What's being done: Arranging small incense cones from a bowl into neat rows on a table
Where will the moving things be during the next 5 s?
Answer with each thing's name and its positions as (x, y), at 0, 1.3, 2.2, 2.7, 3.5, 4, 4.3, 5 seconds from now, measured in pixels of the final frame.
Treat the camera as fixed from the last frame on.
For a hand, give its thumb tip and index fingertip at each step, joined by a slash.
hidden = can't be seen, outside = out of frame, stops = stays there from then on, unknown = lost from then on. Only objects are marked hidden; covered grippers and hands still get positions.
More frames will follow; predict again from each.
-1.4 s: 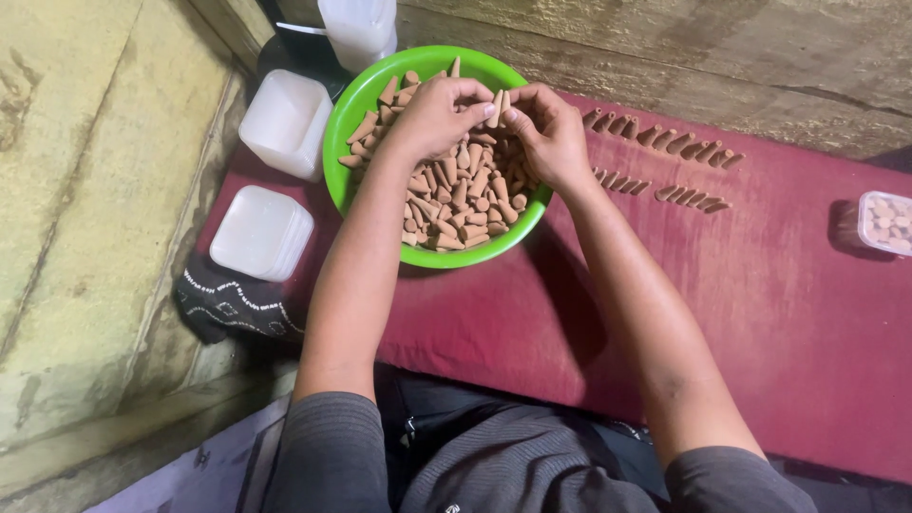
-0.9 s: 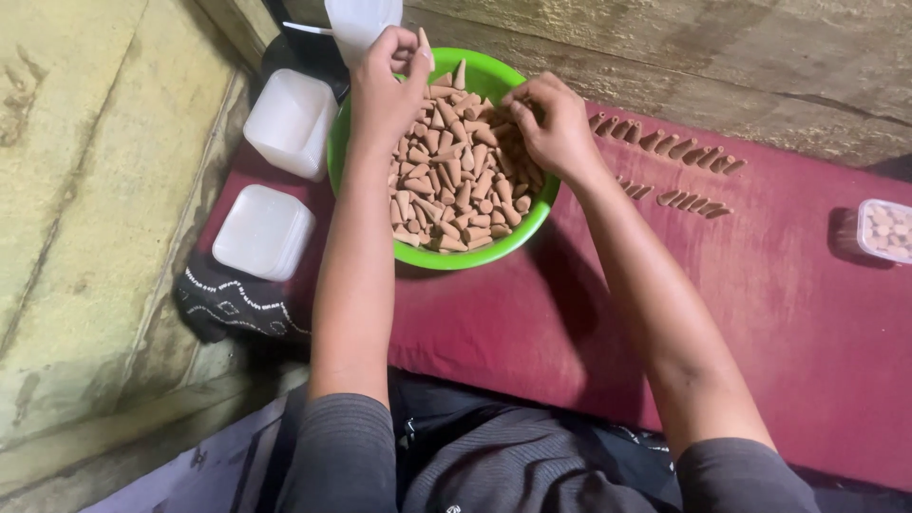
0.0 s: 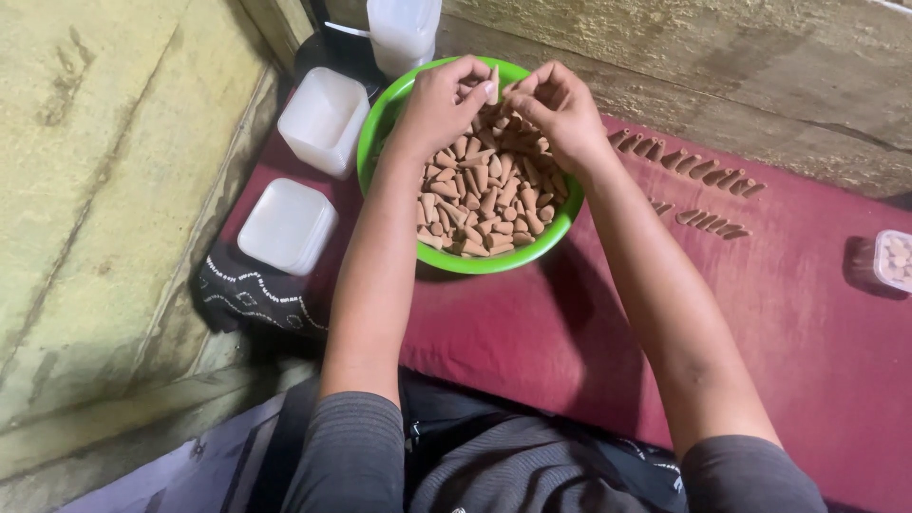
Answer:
small tan incense cone: (493, 86) (458, 54) (469, 76) (468, 77) (506, 109) (510, 116) (512, 117) (551, 243)
small tan incense cone: hidden hidden (522, 112) (478, 142) (526, 112) (519, 116) (519, 117) (649, 310)
left hand: (491, 86)/(493, 89) (457, 53)/(449, 69) (466, 77)/(465, 86) (473, 74)/(464, 81) (503, 108)/(506, 113) (509, 114)/(510, 119) (511, 116)/(509, 121) (503, 244)/(511, 220)
right hand: (511, 100)/(524, 92) (475, 138)/(464, 109) (527, 130)/(497, 108) (475, 159)/(495, 148) (524, 115)/(528, 110) (519, 113)/(520, 110) (519, 113)/(521, 109) (629, 318)/(627, 304)

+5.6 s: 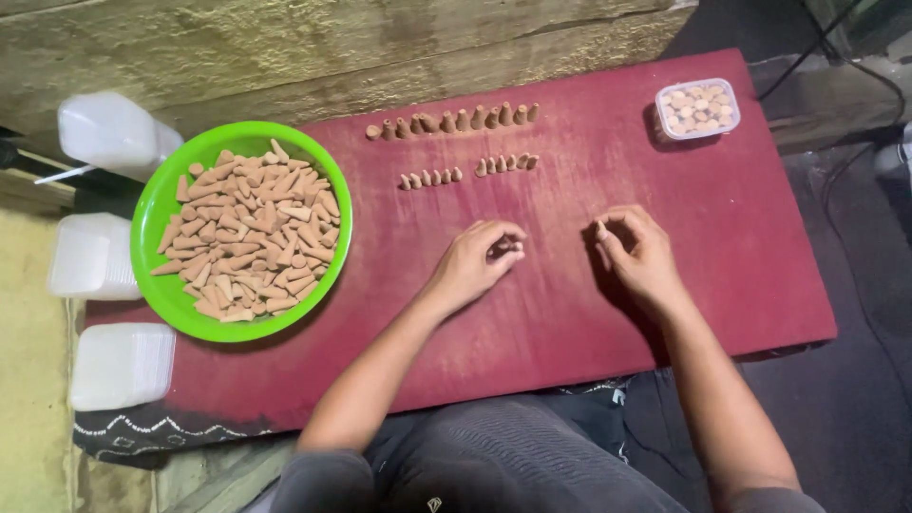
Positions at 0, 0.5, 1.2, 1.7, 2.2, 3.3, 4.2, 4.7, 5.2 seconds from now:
small tan incense cone: (519, 247) (526, 230) (561, 153) stops
small tan incense cone: (601, 229) (619, 226) (585, 149) (574, 153) (571, 153) stops
left hand: (522, 256)/(525, 239) (520, 238)/(527, 231) (561, 160)/(551, 156) (553, 169)/(548, 160) (553, 170)/(551, 161) (266, 296)/(282, 286) (256, 352)/(262, 340) (231, 296)/(210, 281) (193, 282)/(200, 270)
right hand: (597, 232)/(598, 220) (613, 234)/(613, 222) (579, 162)/(586, 146) (570, 165)/(572, 151) (569, 167)/(569, 153) (392, 232)/(393, 226) (221, 304)/(207, 304) (264, 218)/(245, 197) (266, 220)/(253, 212)

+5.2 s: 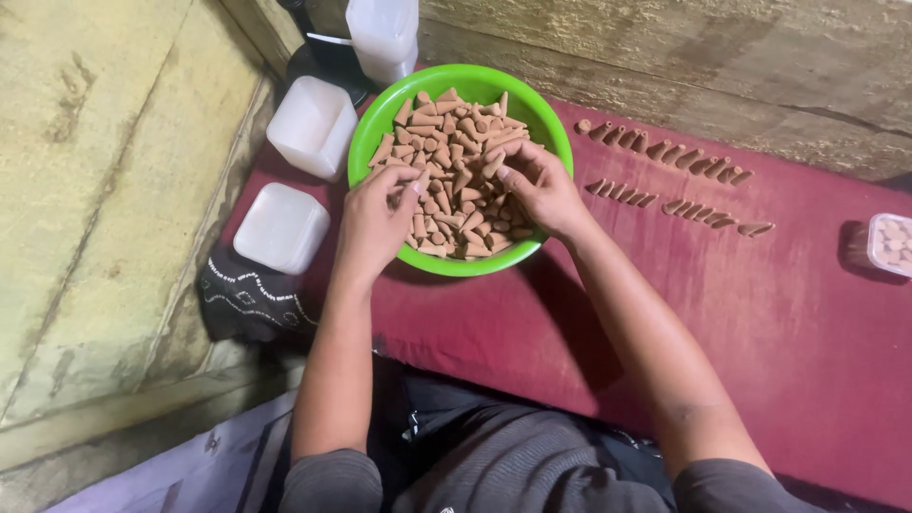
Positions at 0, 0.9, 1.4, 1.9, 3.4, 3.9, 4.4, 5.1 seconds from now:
small tan incense cone: (493, 165) (488, 168) (557, 220) (690, 324) (795, 232) stops
small tan incense cone: (423, 180) (479, 168) (492, 217) (585, 288) (777, 229) stops
left hand: (415, 187)/(422, 179) (471, 171)/(480, 161) (480, 220)/(486, 207) (580, 298)/(588, 284) (764, 236)/(767, 233) (764, 236)/(759, 233) (764, 235)/(761, 231) (761, 221)/(754, 216)
right hand: (499, 162)/(492, 149) (492, 166)/(478, 149) (551, 225)/(544, 212) (674, 331)/(672, 318) (778, 238)/(789, 228) (770, 240)/(784, 228) (774, 239)/(786, 227) (829, 236)/(828, 234)

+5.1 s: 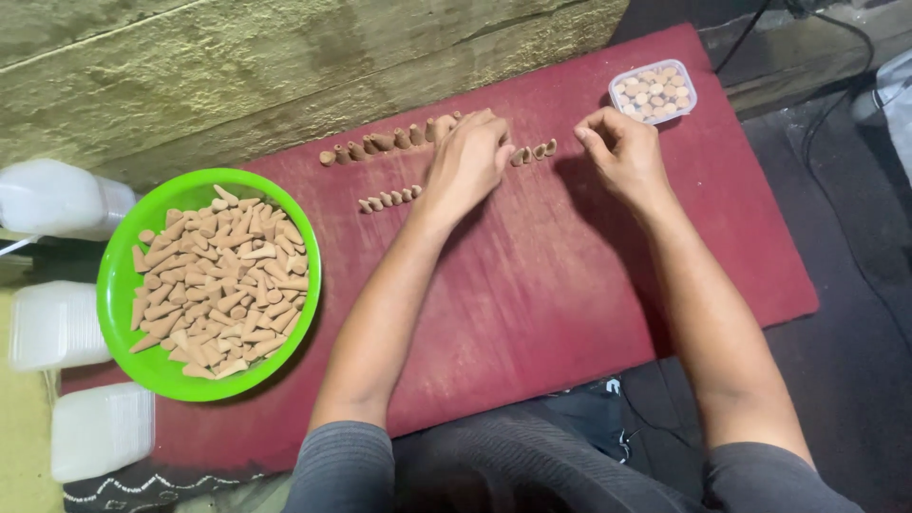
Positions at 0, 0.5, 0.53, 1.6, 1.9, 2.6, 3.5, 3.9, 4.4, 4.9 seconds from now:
left hand: (510, 158)/(500, 158) (356, 278)/(356, 278) (347, 288)/(344, 293) (226, 381)/(247, 383) (208, 392)/(233, 392) (213, 381)/(236, 382) (199, 280)/(172, 249) (249, 311)/(242, 302) (272, 338)/(267, 320) (209, 249)/(197, 230)
right hand: (580, 131)/(578, 131) (519, 189)/(509, 175) (510, 192)/(499, 180) (192, 309)/(150, 290) (171, 354)/(168, 345) (169, 337)/(162, 330) (234, 229)/(223, 219) (248, 220)/(229, 203) (245, 225)/(226, 209) (242, 233)/(232, 214)

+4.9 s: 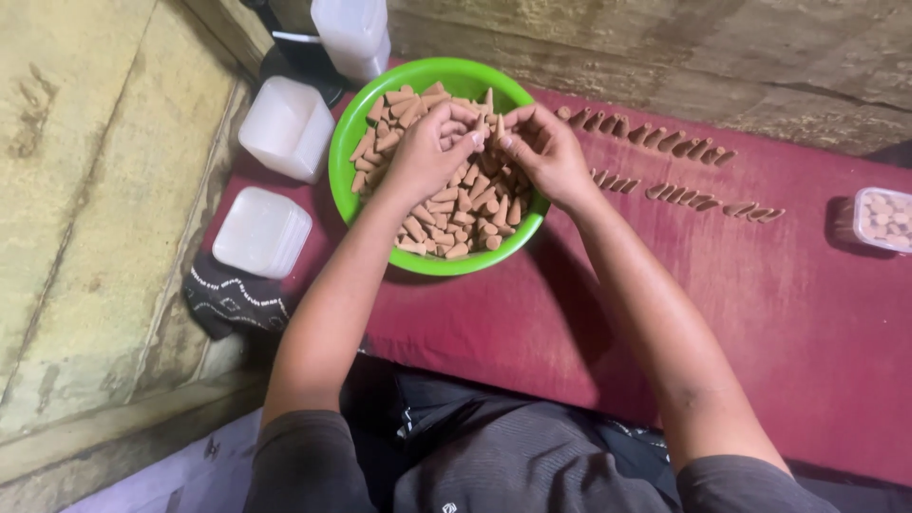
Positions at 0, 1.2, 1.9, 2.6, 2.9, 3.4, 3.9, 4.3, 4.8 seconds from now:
small tan incense cone: (500, 131) (538, 207) (745, 316) (817, 223) (796, 218) (795, 217) (801, 222) (793, 220) (793, 220)
small tan incense cone: (480, 131) (440, 184) (641, 291) (797, 214) (780, 215) stops
left hand: (474, 135)/(472, 113) (444, 187)/(440, 171) (642, 301)/(652, 288) (786, 221)/(792, 214) (771, 224)/(778, 216) (769, 225)/(778, 215) (779, 224)/(795, 205) (744, 205)/(715, 212) (550, 282)/(563, 281)
right hand: (500, 138)/(502, 117) (533, 213)/(533, 200) (740, 317)/(750, 307) (802, 231)/(815, 217) (783, 226)/(791, 212) (782, 224)/(789, 211) (794, 235)/(810, 212) (799, 270)/(786, 290) (660, 298)/(667, 312)

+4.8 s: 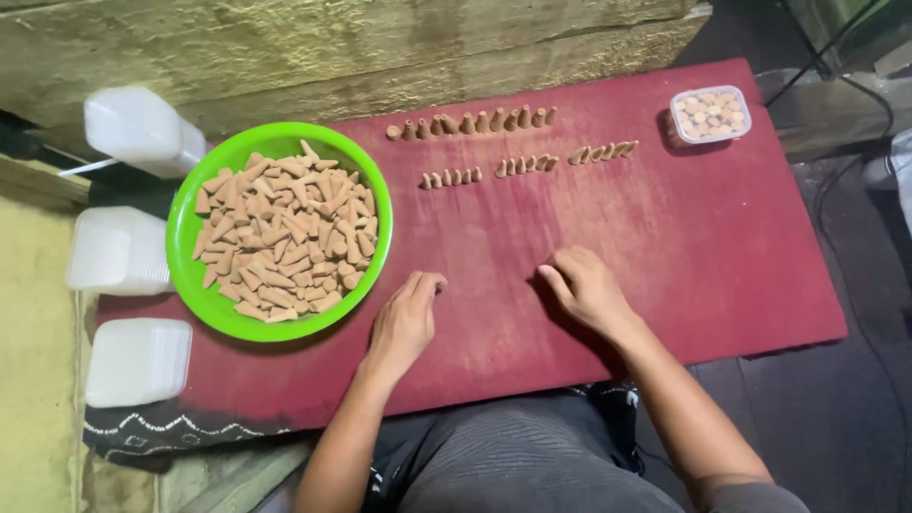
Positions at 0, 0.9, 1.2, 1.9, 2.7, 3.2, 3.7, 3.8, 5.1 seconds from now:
green plastic bowl of incense cones: (279, 231) (279, 231) (279, 231) (279, 231) (279, 231) (275, 234) (289, 254) (285, 263) (274, 274)
left hand: (430, 294)/(443, 288) (424, 310)/(427, 304) (423, 309)/(427, 304) (423, 308)/(426, 305) (416, 316)/(406, 330) (198, 312)/(179, 303) (219, 344)/(176, 325) (218, 358)/(182, 336) (252, 245)/(236, 220)
right hand: (537, 267)/(551, 277) (560, 226)/(561, 213) (558, 172)/(560, 161) (551, 172)/(556, 165) (558, 182)/(572, 190) (365, 222)/(348, 201) (297, 279)/(293, 247) (310, 298)/(313, 281) (320, 249)/(300, 214)

